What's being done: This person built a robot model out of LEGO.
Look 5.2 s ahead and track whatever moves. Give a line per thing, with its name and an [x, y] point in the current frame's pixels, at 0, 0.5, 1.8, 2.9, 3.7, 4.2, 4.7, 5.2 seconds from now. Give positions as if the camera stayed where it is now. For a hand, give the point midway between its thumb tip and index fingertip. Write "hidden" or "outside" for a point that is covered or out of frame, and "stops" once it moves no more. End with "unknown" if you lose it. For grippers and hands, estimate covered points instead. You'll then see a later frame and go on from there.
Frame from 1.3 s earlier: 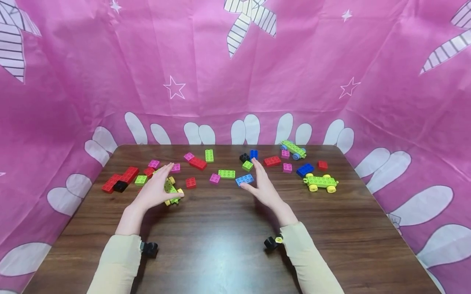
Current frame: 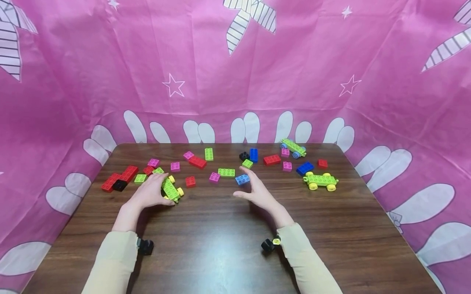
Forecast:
lime green wheeled car base with yellow wheels: [171, 191] [175, 190] [219, 211] [222, 214] [220, 216] stops
left hand: [173, 189] [177, 188] [226, 209] [225, 211] [219, 217] stops
right hand: [240, 180] [238, 182] [232, 209] [232, 213] [226, 216] [225, 217] [226, 204] [222, 178]

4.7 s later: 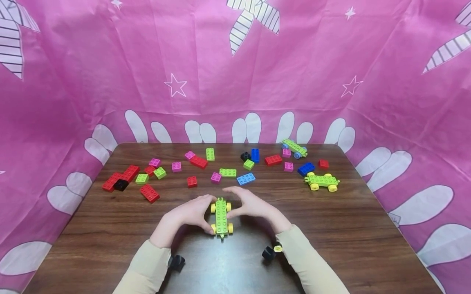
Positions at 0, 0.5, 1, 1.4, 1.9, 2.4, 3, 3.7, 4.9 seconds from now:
small pink square brick: [216, 176] [216, 176] [216, 176] [216, 176] [215, 177] [215, 180] [214, 181] [217, 180] [222, 200]
right hand: [228, 204] [224, 178] [222, 175] [219, 178] [219, 178] [218, 181] [217, 184] [220, 182] [225, 203]

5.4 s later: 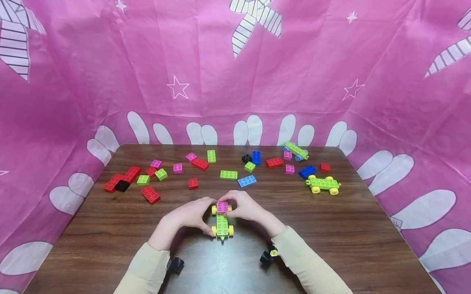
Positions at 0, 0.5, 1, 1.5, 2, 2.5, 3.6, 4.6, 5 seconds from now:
right hand: [225, 210] [225, 211] [222, 210] [221, 211] [222, 212] [222, 212] [222, 212] [234, 180] [233, 174]

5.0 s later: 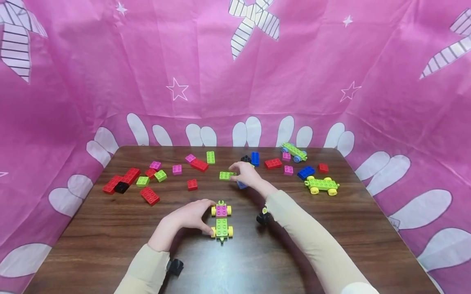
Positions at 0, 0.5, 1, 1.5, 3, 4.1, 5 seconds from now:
lime green 2x4 brick: [227, 176] [226, 175] [226, 176] [223, 176] [222, 177] [224, 178] [223, 193]
right hand: [233, 175] [230, 175] [231, 176] [227, 178] [225, 180] [226, 180] [223, 195]

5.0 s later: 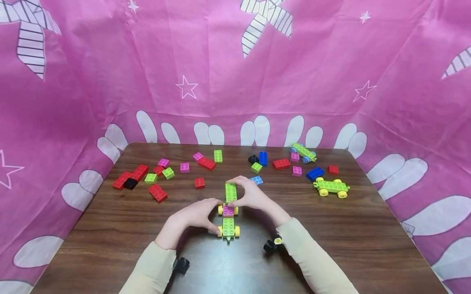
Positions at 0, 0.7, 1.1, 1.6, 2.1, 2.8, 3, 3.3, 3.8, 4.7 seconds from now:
lime green 2x4 brick: [231, 193] [229, 207] stops
right hand: [231, 194] [228, 211] [229, 212] [228, 212] [228, 212] [228, 212] [228, 213] [228, 212] [229, 212] [232, 212]

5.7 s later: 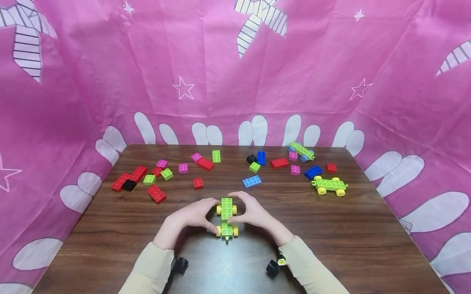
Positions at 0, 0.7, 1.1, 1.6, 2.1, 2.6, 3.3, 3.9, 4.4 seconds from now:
small red square brick: [198, 183] [198, 183] [198, 183] [198, 183] [198, 183] [198, 183] [199, 183] [206, 182] [218, 186]
left hand: [224, 219] [220, 215] [207, 195] [201, 183] [202, 184] [203, 185] [203, 185] [212, 184] [225, 189]

